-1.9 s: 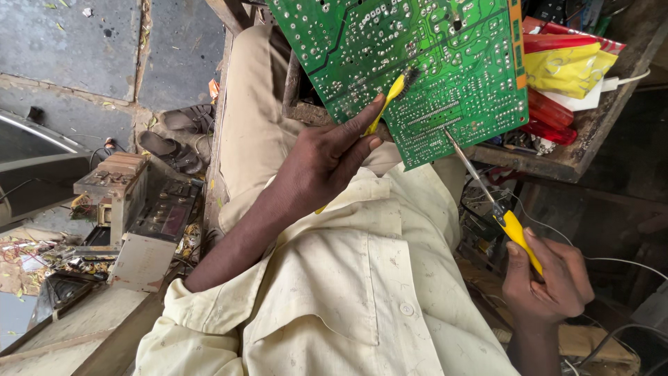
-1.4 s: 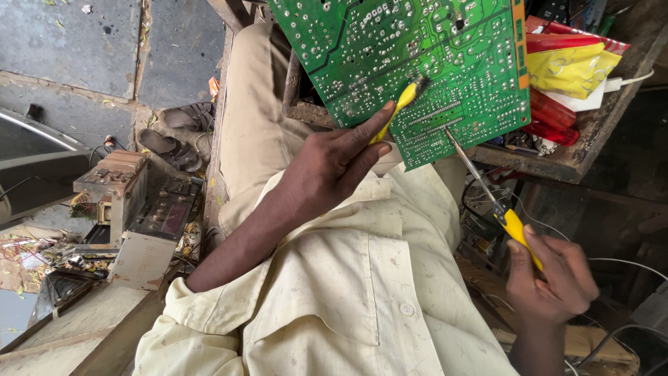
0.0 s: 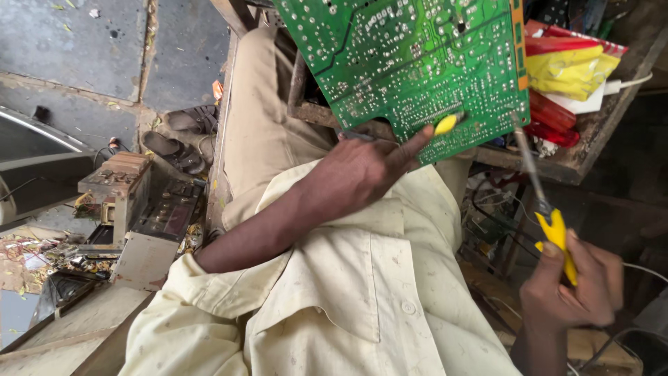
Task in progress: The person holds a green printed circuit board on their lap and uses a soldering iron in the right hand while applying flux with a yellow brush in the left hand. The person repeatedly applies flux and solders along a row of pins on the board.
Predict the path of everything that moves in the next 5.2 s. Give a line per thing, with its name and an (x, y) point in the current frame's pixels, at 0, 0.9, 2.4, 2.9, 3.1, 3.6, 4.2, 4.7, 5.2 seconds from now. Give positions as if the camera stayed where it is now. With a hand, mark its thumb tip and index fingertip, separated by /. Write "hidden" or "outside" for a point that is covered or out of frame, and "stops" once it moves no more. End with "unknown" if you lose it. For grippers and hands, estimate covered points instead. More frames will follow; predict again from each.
yellow toothbrush: (430, 132) (385, 119) (426, 131) (421, 116) (428, 124) (388, 122) (392, 125) (396, 125) (419, 127)
yellow-handled soldering iron: (548, 215) (507, 217) (501, 212) (627, 230) (572, 218) (505, 218) (502, 219) (497, 220) (494, 213)
left hand: (401, 170)/(435, 125) (378, 153)/(384, 102) (388, 167)/(421, 123) (407, 160)/(421, 111) (391, 162)/(431, 119) (378, 154)/(388, 100) (384, 157)/(392, 106) (386, 157)/(396, 106) (399, 171)/(414, 123)
right hand: (555, 244)/(568, 233) (516, 237)/(532, 232) (508, 231)/(523, 222) (617, 258)/(628, 251) (572, 255)/(585, 245) (516, 240)/(532, 235) (507, 240)/(526, 232) (505, 244)/(522, 232) (502, 233)/(517, 223)

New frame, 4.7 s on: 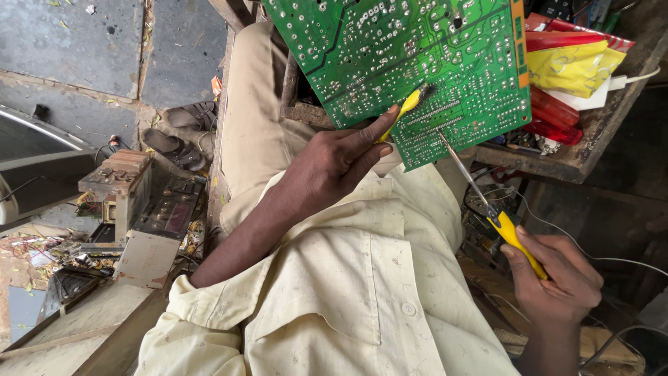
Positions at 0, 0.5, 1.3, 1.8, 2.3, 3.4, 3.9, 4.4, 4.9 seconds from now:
yellow toothbrush: (394, 122) (418, 125) (432, 144) (387, 121) (388, 124) (419, 158) (426, 196) (375, 105) (373, 114)
yellow-handled soldering iron: (498, 217) (496, 210) (578, 217) (505, 214) (500, 216) (591, 233) (559, 218) (505, 216) (499, 217)
left hand: (384, 155)/(393, 103) (398, 169)/(413, 121) (413, 180)/(430, 142) (377, 154)/(387, 100) (381, 156)/(390, 102) (400, 191)/(421, 154) (408, 211)/(435, 187) (368, 141)/(369, 89) (370, 147)/(370, 94)
right hand: (507, 242)/(524, 230) (503, 231)/(518, 221) (575, 247)/(589, 238) (514, 237)/(531, 230) (509, 237)/(525, 229) (583, 253)/(600, 243) (562, 248)/(574, 240) (514, 241)/(530, 232) (507, 239)/(523, 231)

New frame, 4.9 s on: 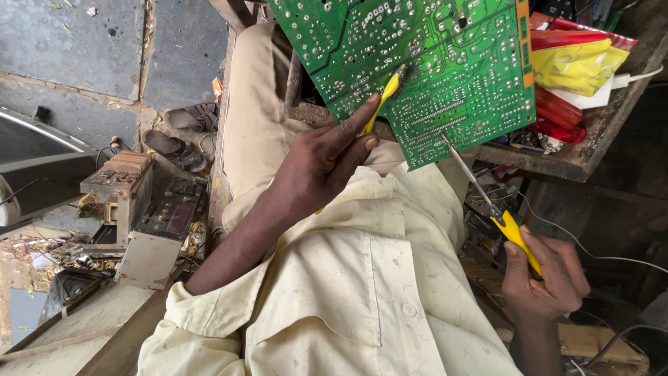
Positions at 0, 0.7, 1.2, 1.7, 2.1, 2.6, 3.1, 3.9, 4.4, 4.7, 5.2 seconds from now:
yellow toothbrush: (376, 114) (385, 118) (419, 127) (418, 174) (424, 131) (385, 122) (384, 123) (410, 132) (419, 131) (424, 148) (423, 191)
yellow-handled soldering iron: (501, 216) (498, 221) (506, 209) (589, 224) (563, 217) (505, 216) (502, 217) (492, 217) (492, 211) (614, 232) (531, 216)
left hand: (372, 147)/(373, 94) (379, 153)/(383, 101) (406, 170)/(417, 119) (409, 198)/(431, 169) (393, 168)/(424, 126) (378, 154)/(383, 102) (378, 155)/(383, 104) (401, 172)/(409, 120) (383, 172)/(415, 124) (407, 182)/(427, 147) (407, 205)/(433, 183)
right hand: (509, 239)/(526, 231) (503, 244)/(521, 234) (514, 229)/(530, 218) (588, 244)/(602, 235) (568, 244)/(580, 234) (514, 238)/(532, 231) (510, 237)/(527, 230) (500, 240)/(514, 229) (500, 234)/(512, 224) (603, 258)/(621, 247) (541, 240)/(553, 232)

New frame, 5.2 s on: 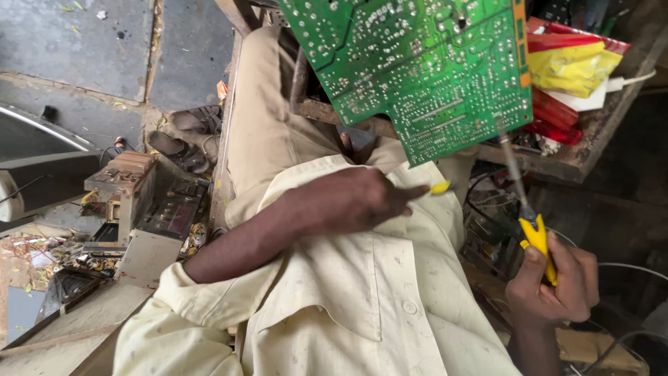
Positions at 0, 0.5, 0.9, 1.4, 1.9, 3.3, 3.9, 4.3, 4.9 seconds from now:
yellow toothbrush: (423, 192) (373, 116) (378, 120) (401, 131) (420, 135) (382, 119) (392, 124) (396, 126) (419, 134)
yellow-handled soldering iron: (530, 220) (498, 222) (498, 223) (500, 223) (494, 216) (498, 222) (497, 226) (497, 221) (491, 215)
left hand: (407, 207)/(433, 185) (366, 147)/(372, 101) (372, 153)/(376, 104) (393, 168)/(400, 117) (390, 174)/(417, 127) (376, 151)/(381, 101) (386, 157)/(394, 107) (387, 158)/(396, 109) (379, 175)/(414, 127)
right hand: (540, 244)/(552, 236) (507, 245)/(523, 236) (504, 244)/(521, 235) (506, 246)/(523, 234) (503, 239)/(518, 229) (507, 243)/(523, 235) (503, 249)/(520, 237) (503, 244)/(520, 232) (501, 237)/(515, 226)

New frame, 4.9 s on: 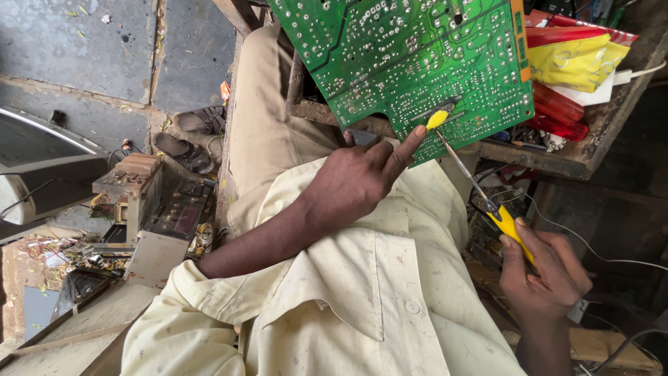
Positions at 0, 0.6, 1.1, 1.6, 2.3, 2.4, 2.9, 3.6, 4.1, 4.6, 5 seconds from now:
yellow toothbrush: (421, 132) (427, 159) (387, 107) (388, 119) (394, 121) (395, 122) (399, 125) (417, 134) (435, 190) (380, 111) (380, 118)
yellow-handled soldering iron: (497, 212) (598, 226) (507, 214) (501, 217) (504, 217) (500, 218) (486, 222) (483, 214) (588, 228) (507, 219) (500, 222)
left hand: (381, 173)/(415, 124) (405, 187)/(427, 151) (377, 143)/(382, 94) (381, 151)/(387, 100) (387, 154)/(395, 103) (390, 153)/(398, 102) (390, 160)/(398, 109) (381, 177)/(412, 126) (407, 207)/(440, 176) (372, 147)/(374, 99) (376, 151)/(377, 102)
right hand: (507, 234)/(521, 223) (592, 254)/(608, 247) (519, 242)/(531, 231) (509, 239)/(525, 231) (510, 239)/(527, 228) (509, 241)/(524, 229) (491, 243)/(509, 230) (492, 242)/(507, 227) (578, 256)/(595, 247) (517, 244)/(532, 234) (509, 242)/(525, 234)

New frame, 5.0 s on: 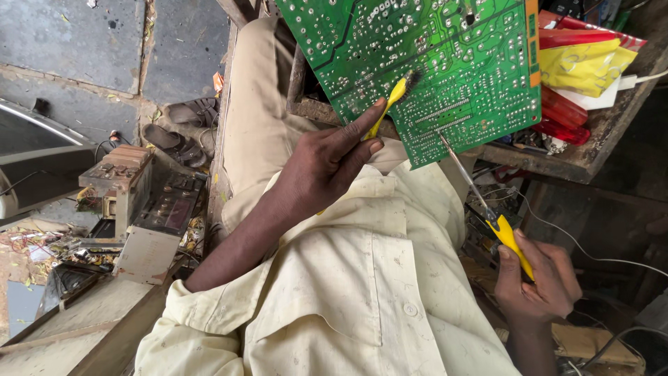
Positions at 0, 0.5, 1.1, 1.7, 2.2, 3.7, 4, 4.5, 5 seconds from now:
yellow toothbrush: (381, 116) (386, 119) (416, 128) (415, 119) (407, 138) (421, 129) (420, 176) (380, 88) (369, 106)
yellow-handled soldering iron: (496, 221) (491, 223) (489, 221) (597, 228) (512, 221) (496, 217) (579, 234) (510, 219) (496, 219)
left hand: (376, 150)/(378, 99) (381, 152)/(385, 101) (404, 171)/(415, 120) (398, 166)/(415, 119) (392, 174)/(394, 170) (406, 171)/(418, 120) (386, 189)/(418, 166) (374, 130)/(376, 74) (369, 143)/(367, 88)
right hand: (504, 242)/(520, 234) (495, 244)/(512, 234) (495, 243)/(512, 228) (586, 253)/(611, 246) (519, 244)/(535, 234) (503, 242)/(520, 225) (569, 256)/(594, 248) (517, 240)/(532, 232) (503, 241)/(519, 232)

